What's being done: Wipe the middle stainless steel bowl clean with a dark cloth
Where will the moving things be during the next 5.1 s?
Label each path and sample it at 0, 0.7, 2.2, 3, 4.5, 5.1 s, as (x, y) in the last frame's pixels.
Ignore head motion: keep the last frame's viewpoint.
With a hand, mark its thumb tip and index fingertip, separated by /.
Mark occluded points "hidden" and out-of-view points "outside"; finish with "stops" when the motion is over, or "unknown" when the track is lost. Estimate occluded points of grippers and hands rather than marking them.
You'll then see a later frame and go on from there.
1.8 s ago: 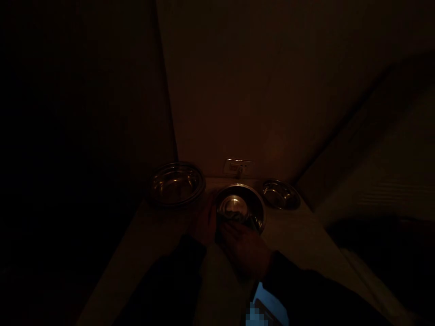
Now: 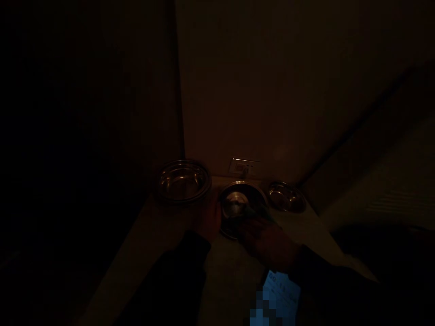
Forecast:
dark cloth: (245, 218) (235, 221) (236, 221) (231, 226) (231, 221) (225, 229)
right hand: (242, 238)/(231, 229) (232, 241)/(227, 225) (233, 237)/(228, 225) (234, 226)/(227, 218) (234, 240)/(229, 218) (222, 234)/(214, 215)

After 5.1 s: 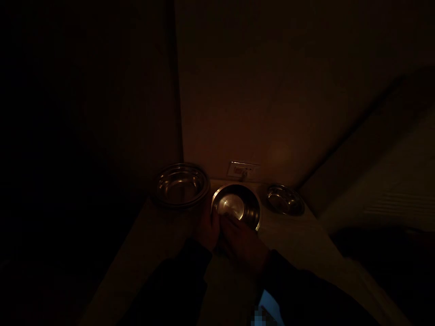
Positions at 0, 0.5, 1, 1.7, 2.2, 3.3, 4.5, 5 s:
dark cloth: (224, 234) (228, 232) (228, 234) (232, 229) (235, 231) (232, 224) (242, 229) (240, 233)
left hand: (215, 208)/(214, 193) (216, 207)/(215, 193) (218, 207)/(218, 194) (224, 210)/(218, 193) (220, 208)/(220, 192) stops
right hand: (221, 239)/(213, 219) (227, 240)/(222, 225) (230, 246)/(223, 228) (231, 238)/(224, 224) (238, 244)/(231, 227) (236, 234)/(227, 220) (243, 245)/(241, 237) (239, 250)/(234, 233)

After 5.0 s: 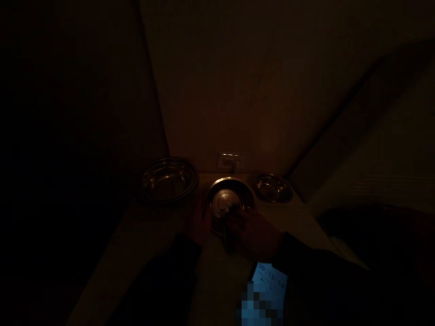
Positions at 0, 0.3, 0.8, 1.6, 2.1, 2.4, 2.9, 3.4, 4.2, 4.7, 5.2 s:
dark cloth: (230, 224) (219, 226) (226, 221) (225, 221) (227, 199) (220, 217) (217, 203) (224, 221) (218, 224) (224, 222) (230, 221)
right hand: (229, 240)/(224, 225) (218, 239)/(212, 220) (228, 233)/(223, 223) (226, 239)/(222, 219) (230, 208)/(223, 197) (218, 229)/(211, 222) (216, 209)/(210, 201) (225, 234)/(220, 224) (216, 238)/(215, 219) (221, 233)/(220, 219) (226, 240)/(227, 222)

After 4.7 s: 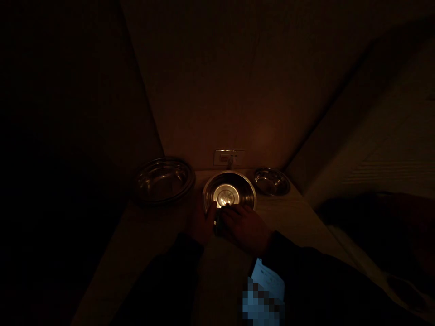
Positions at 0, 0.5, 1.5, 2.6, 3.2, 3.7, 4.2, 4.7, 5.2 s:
dark cloth: (223, 218) (228, 217) (229, 219) (241, 205) (242, 207) (222, 224) (227, 220) (223, 223) (219, 217)
right hand: (220, 229)/(219, 216) (225, 236)/(226, 218) (225, 235)/(228, 220) (239, 226)/(240, 217) (237, 222)/(239, 215) (219, 238)/(215, 220) (226, 235)/(225, 220) (224, 236)/(224, 220) (217, 235)/(212, 218)

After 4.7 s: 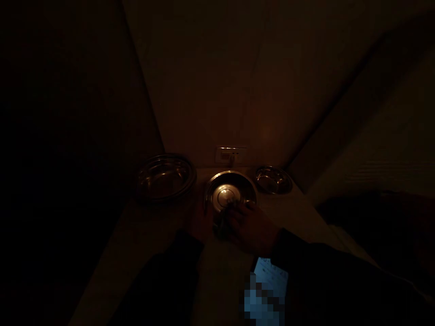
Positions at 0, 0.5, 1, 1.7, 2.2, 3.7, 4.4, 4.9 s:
medium stainless steel bowl: (231, 198) (229, 199) (230, 201) (231, 209) (230, 212) (232, 214) (235, 212) (235, 207)
dark cloth: (224, 221) (220, 215) (222, 218) (233, 223) (220, 205) (210, 195) (217, 191) (210, 200)
left hand: (209, 199)/(207, 183) (208, 200)/(206, 185) (208, 198)/(207, 186) (206, 198)/(212, 202) (203, 199)/(211, 197) (204, 198)/(211, 195) (207, 197)/(215, 196) (204, 192)/(216, 199)
right hand: (225, 234)/(225, 218) (217, 233)/(213, 216) (223, 231)/(216, 219) (237, 233)/(230, 232) (222, 211)/(215, 208) (212, 199)/(200, 194) (219, 193)/(210, 186) (209, 206)/(203, 202)

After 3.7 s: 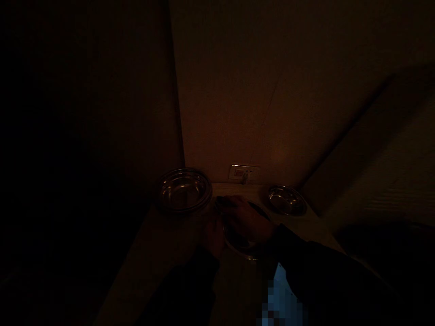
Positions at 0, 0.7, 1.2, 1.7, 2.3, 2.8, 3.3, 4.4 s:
medium stainless steel bowl: (247, 231) (250, 229) (251, 224) (252, 222) (252, 226) (250, 229) (247, 233) (250, 236)
dark cloth: (226, 210) (233, 206) (227, 215) (235, 228) (235, 241) (247, 251) (247, 255) (237, 248)
right hand: (229, 214)/(217, 208) (235, 209)/(226, 201) (226, 221)/(220, 216) (234, 243)/(230, 240) (240, 253)/(231, 250) (254, 264)/(243, 265) (261, 263)/(244, 264) (243, 259)/(235, 262)

